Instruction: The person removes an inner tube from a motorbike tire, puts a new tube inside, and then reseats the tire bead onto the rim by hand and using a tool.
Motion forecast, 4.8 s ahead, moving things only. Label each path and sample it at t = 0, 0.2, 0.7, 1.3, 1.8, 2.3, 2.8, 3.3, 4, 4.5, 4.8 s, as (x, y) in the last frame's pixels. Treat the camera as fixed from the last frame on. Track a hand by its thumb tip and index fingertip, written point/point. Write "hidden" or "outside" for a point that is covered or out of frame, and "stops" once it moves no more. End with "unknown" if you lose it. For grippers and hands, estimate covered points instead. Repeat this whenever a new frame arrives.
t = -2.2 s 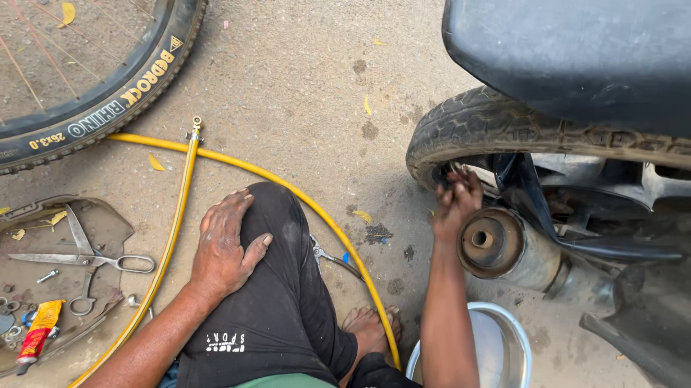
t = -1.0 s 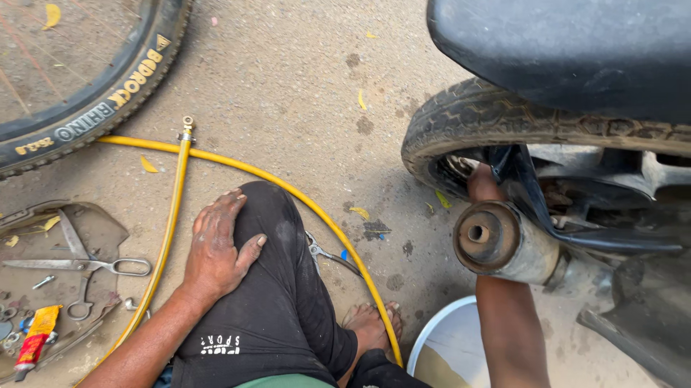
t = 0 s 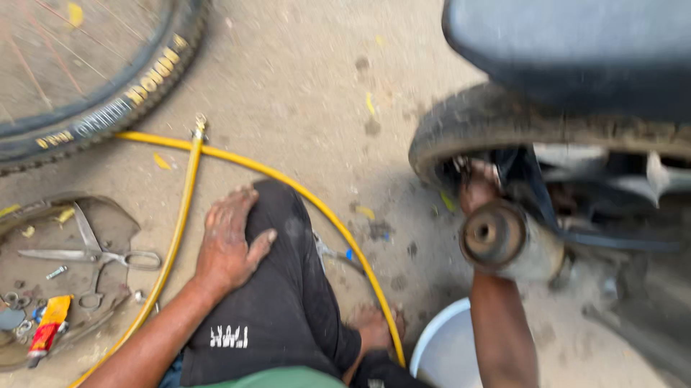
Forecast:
motorbike rear wheel with black tire: (524, 131) (524, 131) (537, 96) (512, 121) stops
black rubber inner tube: (531, 189) (534, 178) (534, 178) (534, 178) (572, 181) (576, 169) (590, 196) (578, 184) (590, 196) (595, 195) (597, 200)
left hand: (271, 239)/(251, 197) (289, 235)/(273, 189) (407, 72)/(418, 88) (411, 160)/(394, 149) (516, 188)/(501, 171) (411, 213)/(410, 209) (421, 209)/(431, 191) (424, 211)/(439, 190) (435, 212)/(443, 190) (432, 212)/(437, 190) (433, 206)/(430, 190)
right hand: (463, 173)/(467, 174) (461, 194)/(460, 194) (450, 223)/(449, 222) (459, 197)/(473, 188) (462, 191)/(473, 181) (424, 206)/(433, 199) (434, 199)/(445, 184) (454, 196)/(464, 182) (449, 207)/(459, 191) (466, 194)/(474, 177) (440, 192)/(447, 177)

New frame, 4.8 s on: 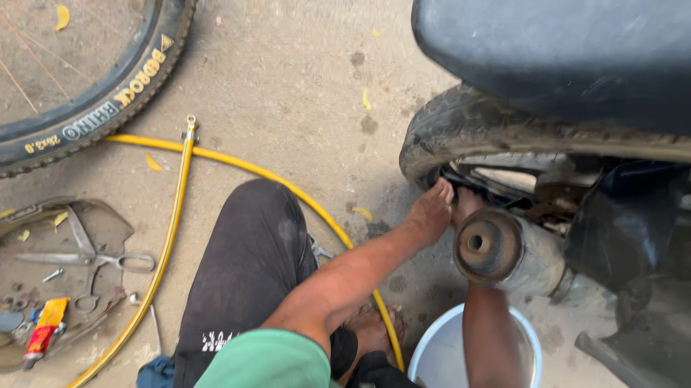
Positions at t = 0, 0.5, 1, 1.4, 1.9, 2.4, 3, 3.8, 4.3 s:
motorbike rear wheel with black tire: (514, 138) (514, 138) (514, 138) (514, 138) (532, 125) (573, 155) (529, 124) stops
black rubber inner tube: (615, 218) (610, 206) (619, 211) (615, 221) (588, 192) (652, 213) (455, 172) (455, 171) (461, 167)
left hand: (439, 215)/(437, 198) (447, 211)/(450, 193) (442, 216)/(446, 198) (438, 217)/(440, 199) (435, 166)/(403, 100) (564, 174)/(555, 131) (435, 216)/(440, 202) (424, 200)/(437, 186) (438, 209)/(446, 192)
right hand: (448, 200)/(456, 185) (436, 197)/(454, 186) (464, 211)/(478, 198) (445, 192)/(450, 180) (420, 189)/(444, 175) (404, 186)/(419, 176) (470, 208)/(474, 199) (457, 199)/(462, 189) (459, 191)/(465, 181)

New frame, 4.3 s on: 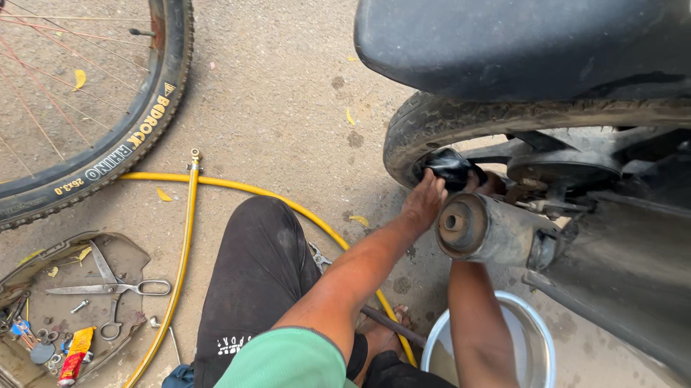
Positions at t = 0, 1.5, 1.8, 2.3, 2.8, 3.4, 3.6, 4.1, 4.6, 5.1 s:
motorbike rear wheel with black tire: (494, 121) (500, 122) (503, 113) (503, 115) (500, 120) (520, 104) (501, 93) (536, 126) (532, 132) (520, 123)
black rubber inner tube: (449, 167) (488, 197) (492, 194) (491, 203) (487, 191) hidden hidden hidden (480, 213) (480, 213)
left hand: (432, 209)/(437, 191) (420, 200)/(424, 182) (418, 175)/(433, 159) (419, 187)/(426, 173) (425, 179)/(427, 164) (425, 178)/(392, 109) (418, 148)/(383, 101) (504, 162)/(518, 115) (448, 158)/(426, 85) (437, 160)/(415, 87)
right hand: (449, 189)/(454, 179) (424, 191)/(419, 170) (416, 190)/(422, 177) (441, 194)/(450, 186) (426, 191)/(438, 176) (441, 217)/(440, 214) (452, 223)/(448, 222) (433, 213)/(436, 208) (485, 186)/(492, 180) (501, 178)/(509, 170)

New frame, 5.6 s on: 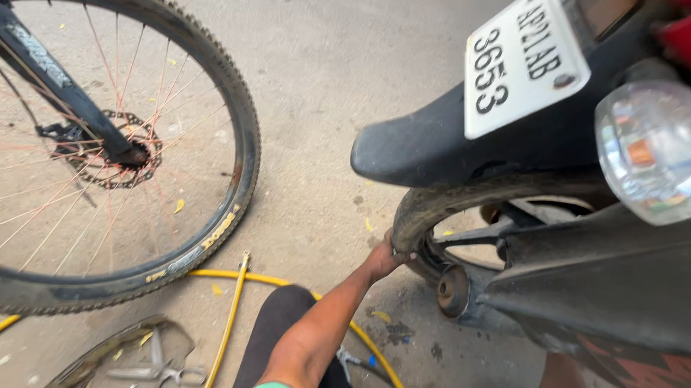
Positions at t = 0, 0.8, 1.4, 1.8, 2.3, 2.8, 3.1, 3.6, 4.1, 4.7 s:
motorbike rear wheel with black tire: (475, 203) (483, 237) (499, 199) (476, 209) stops
black rubber inner tube: (434, 259) (434, 259) (434, 259) (418, 245) (415, 239) (410, 238) (404, 239) (416, 242) (414, 242) (414, 233)
left hand: (419, 253)/(398, 219) (429, 276)/(411, 232) (507, 206)/(480, 172) (412, 279)/(404, 261) (433, 291)/(436, 279) (449, 292)/(451, 282) (439, 303)/(438, 290) (446, 291)/(446, 277) (447, 293)/(446, 286) (446, 294)/(450, 278)
right hand: (519, 274)/(526, 266) (502, 274)/(514, 265) (456, 286)/(473, 274) (430, 289)/(453, 280) (469, 289)/(495, 275) (453, 267)/(467, 252) (456, 268)/(467, 252) (457, 272)/(467, 258) (461, 275)/(474, 262) (444, 287)/(447, 269)

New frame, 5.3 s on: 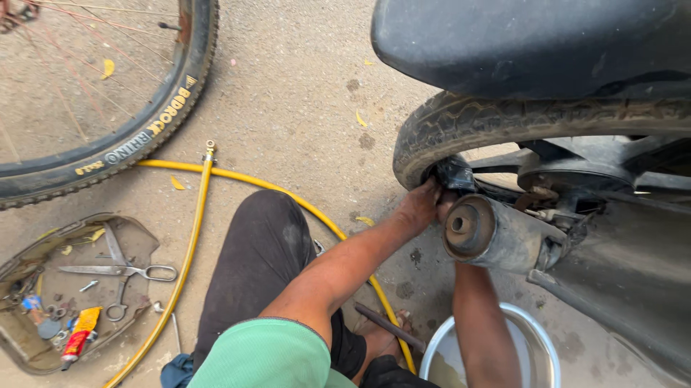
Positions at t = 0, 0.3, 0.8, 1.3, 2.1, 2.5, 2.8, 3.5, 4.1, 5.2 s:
motorbike rear wheel with black tire: (503, 127) (506, 127) (514, 123) (514, 123) (512, 119) (512, 130) (516, 131) (524, 140) (552, 137) (580, 129)
black rubber inner tube: (456, 175) (450, 177) (453, 178) (439, 192) (438, 170) (436, 175) (437, 180) hidden hidden (457, 192)
left hand: (427, 217)/(434, 204) (435, 216)/(445, 197) (445, 217)/(446, 203) (443, 229)/(447, 209) (436, 221)/(441, 210) (432, 223)/(440, 211) (435, 222)/(444, 206) (419, 256)/(426, 227) (438, 178)/(422, 107) (487, 159)/(471, 82)
right hand: (453, 198)/(458, 182) (451, 198)/(456, 183) (447, 217)/(455, 203) (455, 195)/(453, 181) (398, 183)/(411, 169) (408, 181)/(409, 170) (444, 186)/(448, 174) (431, 208)/(442, 192) (415, 177)/(434, 158) (487, 198)/(484, 198)

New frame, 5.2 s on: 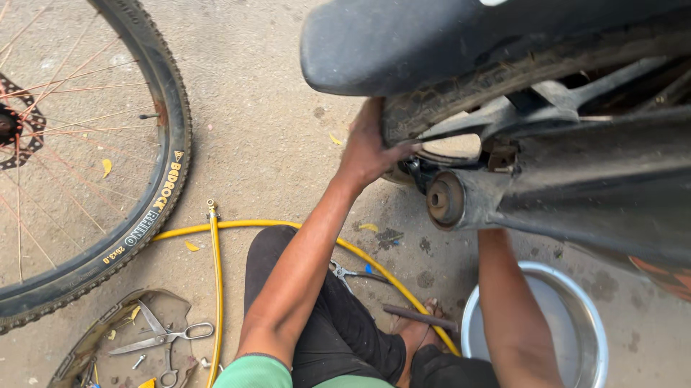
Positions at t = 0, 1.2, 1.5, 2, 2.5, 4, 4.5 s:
motorbike rear wheel with black tire: (480, 99) (326, 220) (326, 220) (444, 112) (448, 114) (452, 118) (452, 118)
black rubber inner tube: (423, 170) (423, 170) (423, 170) (423, 170) (423, 170) (453, 157) (457, 146)
left hand: (421, 148)/(384, 89) outside (368, 258)/(322, 188) (398, 164)/(368, 119) (449, 144)/(437, 100) (419, 220)/(423, 195) (425, 200)/(426, 187)
right hand: (461, 180)/(459, 180) (449, 239)/(448, 240) (463, 226)/(464, 223) (495, 214)/(508, 203) (446, 184)/(461, 172) (437, 189)/(444, 174) (432, 184)/(438, 169)

